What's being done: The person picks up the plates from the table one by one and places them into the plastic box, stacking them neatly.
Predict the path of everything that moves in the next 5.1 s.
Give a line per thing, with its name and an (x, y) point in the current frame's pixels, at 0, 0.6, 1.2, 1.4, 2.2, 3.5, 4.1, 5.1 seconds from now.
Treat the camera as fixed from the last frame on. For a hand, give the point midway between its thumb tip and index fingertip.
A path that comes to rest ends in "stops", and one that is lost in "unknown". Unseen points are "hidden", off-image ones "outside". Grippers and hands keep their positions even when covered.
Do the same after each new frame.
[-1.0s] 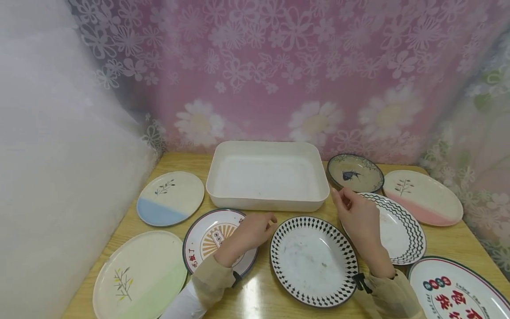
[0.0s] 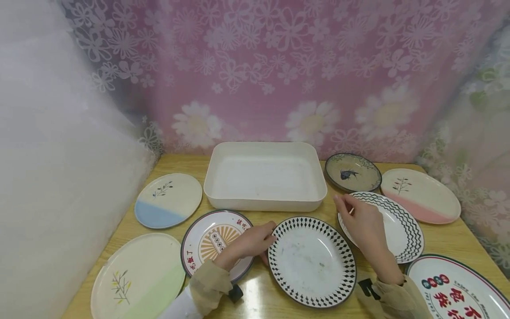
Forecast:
white plate with black diamond rim: (312, 261) (303, 250) (289, 227) (287, 230) (287, 225) (270, 164) (259, 173) (247, 176)
left hand: (283, 237) (274, 225) (259, 208) (258, 210) (259, 203) (216, 172) (211, 180) (211, 179)
right hand: (341, 203) (344, 205) (332, 212) (329, 220) (328, 218) (308, 167) (289, 175) (275, 179)

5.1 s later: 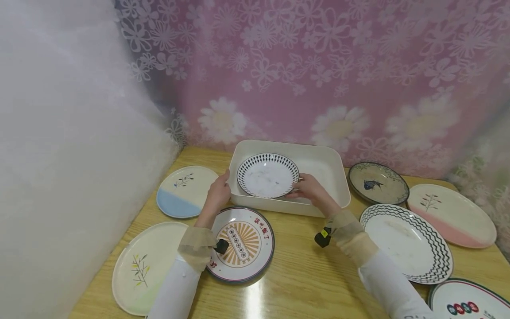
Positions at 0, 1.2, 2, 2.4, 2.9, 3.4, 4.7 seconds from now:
plate with orange sunburst design: (238, 245) (238, 245) (238, 245) (238, 245) (238, 245) (238, 243) (271, 231)
left hand: (233, 176) (233, 175) (234, 175) (234, 175) (234, 174) (232, 177) (227, 185)
right hand: (296, 181) (296, 180) (301, 174) (294, 182) (281, 214) (272, 229) (307, 218)

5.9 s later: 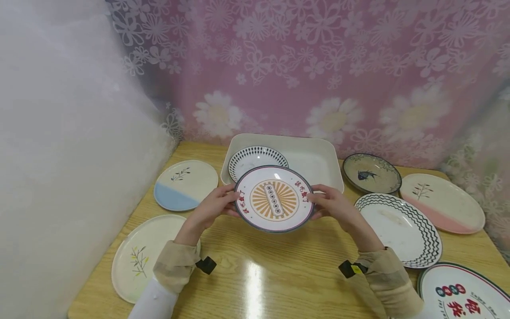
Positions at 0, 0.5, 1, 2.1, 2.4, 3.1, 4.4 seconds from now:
plate with orange sunburst design: (274, 198) (267, 189) (254, 162) (255, 168) (255, 168) (259, 168) (260, 168)
left hand: (247, 190) (241, 184) (235, 165) (242, 169) (241, 171) (239, 175) (237, 169)
right hand: (311, 193) (314, 183) (334, 176) (329, 183) stops

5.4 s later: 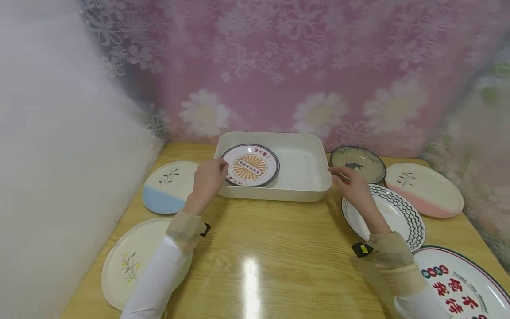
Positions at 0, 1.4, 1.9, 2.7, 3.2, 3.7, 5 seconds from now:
white plate with black wavy rim: (384, 219) hidden hidden (378, 204) (364, 195) (348, 191) (295, 202)
left hand: (233, 167) (224, 174) (224, 174) (224, 174) (224, 174) (225, 173) (268, 196)

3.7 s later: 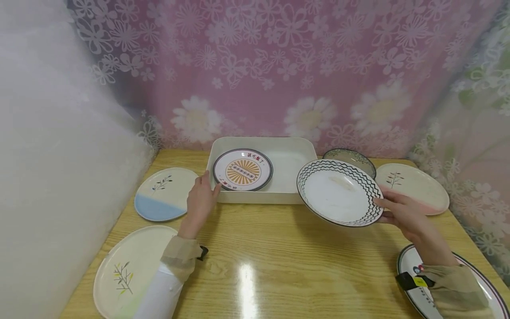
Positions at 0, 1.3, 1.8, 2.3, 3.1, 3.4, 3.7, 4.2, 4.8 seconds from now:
white plate with black wavy rim: (340, 192) (289, 204) (286, 204) (282, 194) (257, 162) (250, 158) (246, 162) (242, 168) (242, 168)
left hand: (220, 178) (263, 199) (258, 199) (255, 191) (232, 168) (227, 165) (225, 168) stops
right hand: (375, 196) (325, 199) (322, 199) (321, 187) (326, 174) (324, 174) (324, 175) stops

